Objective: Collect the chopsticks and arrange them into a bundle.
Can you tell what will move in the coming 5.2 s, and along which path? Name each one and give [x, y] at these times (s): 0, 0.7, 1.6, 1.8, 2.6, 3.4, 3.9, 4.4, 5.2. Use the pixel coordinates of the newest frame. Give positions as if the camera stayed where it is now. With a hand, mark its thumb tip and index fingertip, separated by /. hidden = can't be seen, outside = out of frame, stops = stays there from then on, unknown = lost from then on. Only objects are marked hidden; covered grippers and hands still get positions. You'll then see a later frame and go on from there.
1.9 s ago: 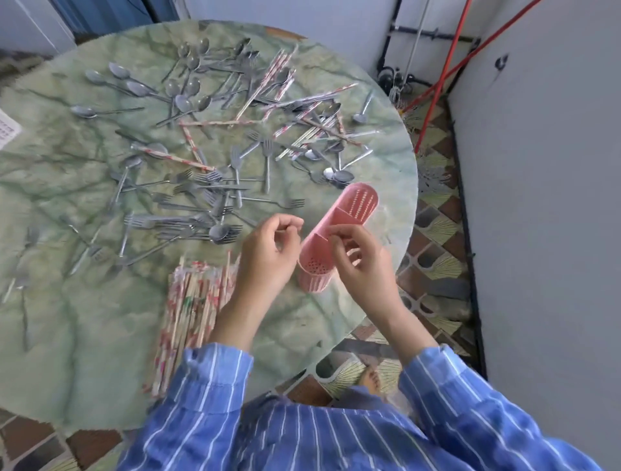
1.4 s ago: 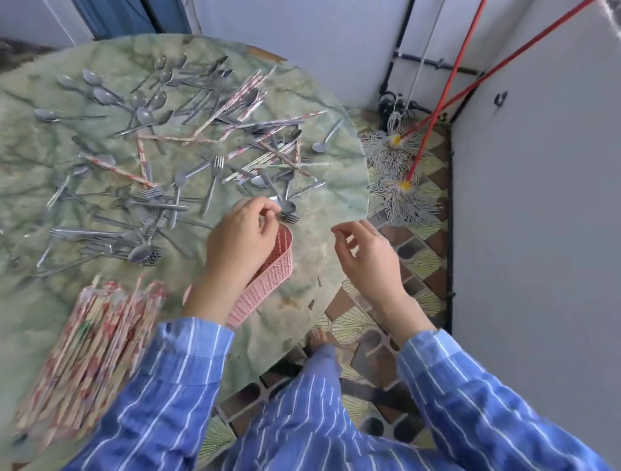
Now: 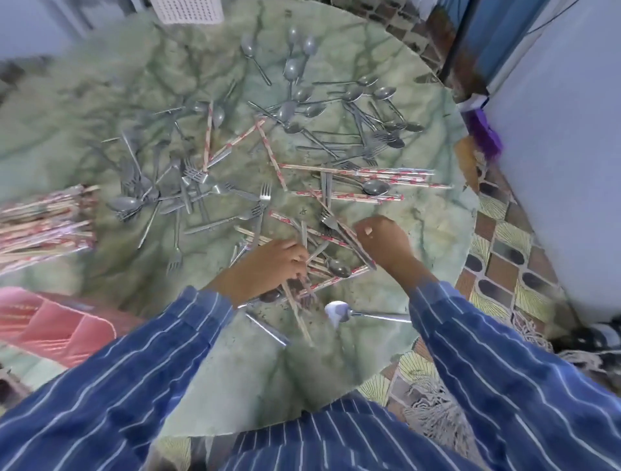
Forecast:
bunch of wrapped chopsticks: [330, 282] [323, 276] [315, 283] [299, 286] [240, 281] [225, 237] [261, 238] [243, 231] [193, 210]
bunch of wrapped chopsticks: [344, 230] [366, 227] [393, 260] [388, 260] [317, 244] [300, 238] [339, 227] [358, 210] [300, 245]
left hand: [289, 282]/[299, 278] [331, 277]/[318, 276] [309, 291]/[312, 292] [288, 287]/[289, 291] [237, 291]/[227, 292] [227, 246]/[220, 258] [260, 243]/[255, 245] [244, 235]/[242, 232] [191, 202]/[196, 205]
right hand: [360, 227]/[354, 231] [367, 226]/[373, 225] [387, 241]/[378, 246] [384, 241]/[375, 240] [291, 246]/[296, 248] [296, 242]/[301, 244] [332, 229]/[334, 235] [348, 206]/[339, 208] [294, 258]/[301, 257]

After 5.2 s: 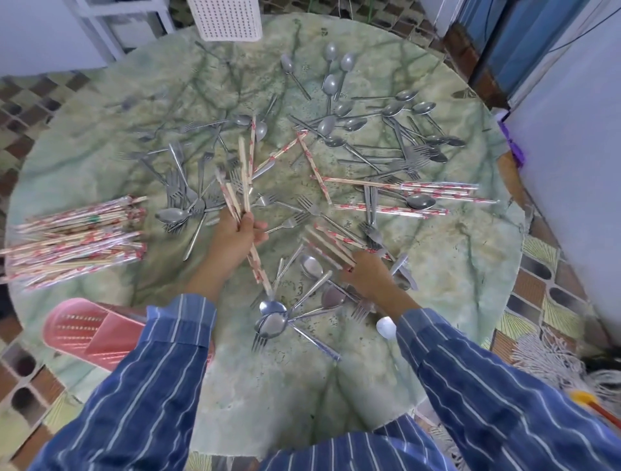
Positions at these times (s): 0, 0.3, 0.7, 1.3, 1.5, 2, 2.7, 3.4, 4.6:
bunch of wrapped chopsticks: [243, 221] [271, 213] [333, 203] [312, 159] [315, 157] [263, 149] [238, 144] [233, 151] [430, 178]
bunch of wrapped chopsticks: [349, 258] [379, 237] [437, 194] [430, 165] [393, 167] [379, 168] [326, 141] [317, 137] [510, 203]
left hand: [247, 214]/[250, 217] [288, 207]/[283, 227] [341, 209]/[339, 210] [322, 159]/[313, 164] [324, 155]/[323, 164] [274, 140]/[273, 157] [250, 143]/[246, 149] [235, 129]/[246, 142] [439, 178]/[432, 173]
right hand: [343, 272]/[349, 271] [364, 242]/[362, 237] [427, 185]/[418, 192] [409, 155]/[416, 172] [385, 167]/[387, 174] [370, 172]/[371, 169] [319, 139]/[319, 138] [317, 138]/[315, 129] [491, 191]/[492, 201]

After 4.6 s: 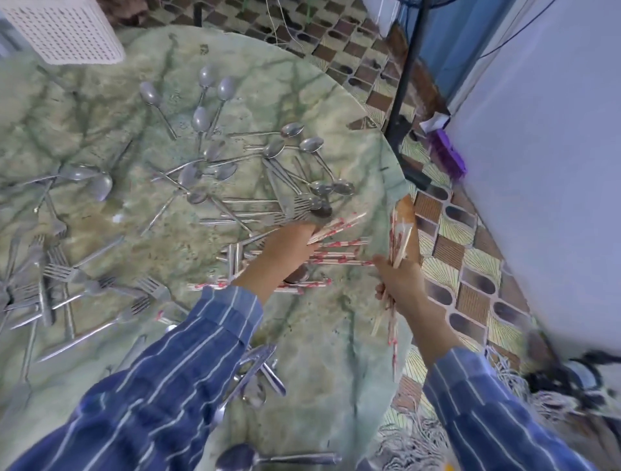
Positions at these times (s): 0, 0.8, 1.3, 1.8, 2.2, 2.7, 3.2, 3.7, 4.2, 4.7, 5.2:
bunch of wrapped chopsticks: [309, 240] [313, 243] [277, 185] [173, 264] [139, 318] [140, 311] [131, 327] [96, 295] [92, 366] [75, 449] outside
bunch of wrapped chopsticks: [395, 272] [408, 261] [409, 245] [281, 278] [285, 293] [302, 311] [316, 285] [300, 288] [187, 392] outside hidden
left hand: [317, 241]/[313, 232] [324, 249]/[311, 235] [290, 182]/[289, 180] [197, 251]/[199, 268] [163, 309]/[158, 306] [168, 314]/[147, 339] [157, 303]/[149, 324] [95, 273]/[112, 272] [70, 315]/[136, 320] [94, 404]/[104, 409] outside
right hand: [375, 257]/[376, 269] [400, 244]/[390, 250] [395, 222]/[392, 226] [273, 282]/[275, 282] [283, 295]/[284, 288] [290, 328]/[299, 336] [306, 293]/[310, 304] [278, 282]/[280, 286] [131, 363]/[157, 390] outside/[108, 423] [83, 409]/[62, 439]

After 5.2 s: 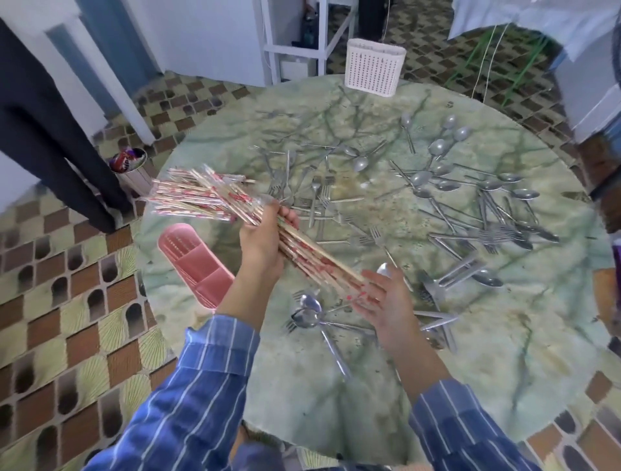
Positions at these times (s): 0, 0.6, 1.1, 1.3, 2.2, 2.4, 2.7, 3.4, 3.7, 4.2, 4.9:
bunch of wrapped chopsticks: [277, 233] [121, 208] [100, 171] [122, 148] [159, 150] [160, 151] [172, 155] [195, 155] [205, 158] [198, 179] hidden
large pile of wrapped chopsticks: [192, 196] [192, 196] [192, 196] [192, 196] [192, 196] [192, 196] [192, 196] [192, 196] [192, 196] [201, 197] [205, 202]
left hand: [284, 204]/[284, 213] [136, 182]/[136, 194] [116, 154]/[126, 161] [137, 135]/[158, 148] [206, 109]/[211, 119] [210, 116]/[220, 127] [203, 137]/[213, 159] [222, 139]/[227, 161] [221, 162]/[221, 166] [205, 169]/[218, 173] [198, 176]/[225, 167]
right hand: [382, 264]/[357, 276] [186, 225]/[169, 222] [123, 172]/[133, 177] [111, 166]/[129, 163] [143, 128]/[142, 132] [139, 133]/[138, 136] [154, 142]/[157, 149] [182, 151]/[178, 156] [188, 152]/[201, 162] [185, 172]/[196, 188] [192, 192]/[207, 198]

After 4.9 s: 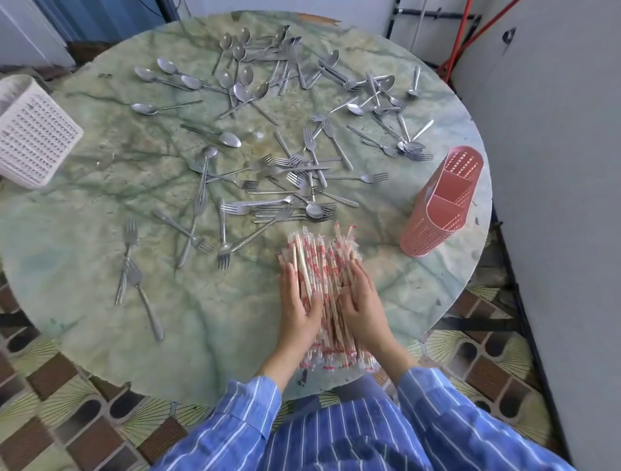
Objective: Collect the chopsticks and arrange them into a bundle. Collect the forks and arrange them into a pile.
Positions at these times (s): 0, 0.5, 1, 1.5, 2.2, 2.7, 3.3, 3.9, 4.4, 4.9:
left hand: [318, 293]/[289, 266] [330, 300]/[292, 265] [311, 299]/[284, 265] [311, 283]/[297, 261] [302, 238]/[294, 224] [320, 240]/[314, 239] [328, 301]/[335, 281] [328, 303]/[338, 286] [302, 284]/[308, 266] [180, 286]/[196, 278]
right hand: [344, 289]/[349, 262] [320, 255]/[337, 229] [339, 272]/[357, 246] [342, 287]/[344, 275] [338, 237]/[339, 226] [329, 242]/[330, 236] [335, 363]/[337, 296] [335, 375]/[338, 302] [339, 306]/[333, 283] [243, 264]/[229, 264]

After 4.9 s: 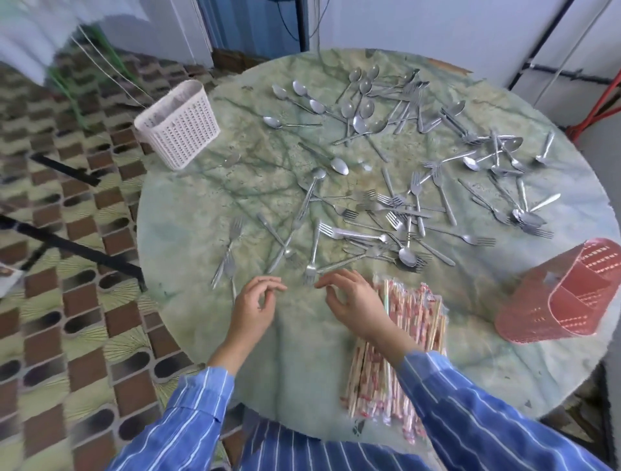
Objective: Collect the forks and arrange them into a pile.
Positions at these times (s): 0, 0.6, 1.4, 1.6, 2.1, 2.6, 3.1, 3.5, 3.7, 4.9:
metal forks: [226, 253] [226, 253] [259, 236] [266, 242] [266, 231] [282, 205] [285, 214] [281, 234] [289, 239] [334, 199]
metal forks: [232, 277] [232, 277] [307, 318] [317, 332] [296, 311] [336, 281] [335, 273] [328, 291] [342, 290] [375, 272]
left hand: [268, 292]/[284, 290] [212, 226]/[215, 222] [282, 253]/[291, 237] [290, 264]/[304, 252] [287, 251]/[288, 242] [299, 210]/[293, 204] [301, 204]/[295, 203] [323, 223]/[307, 225] [327, 225]/[313, 226] [346, 219]/[347, 207]
right hand: [331, 291]/[319, 287] [222, 258]/[234, 246] [316, 274]/[318, 273] [317, 287]/[320, 289] [299, 275]/[297, 281] [340, 265]/[343, 271] [382, 253]/[375, 241] [358, 268]/[362, 258] [368, 261]/[369, 255] [415, 254]/[404, 248]

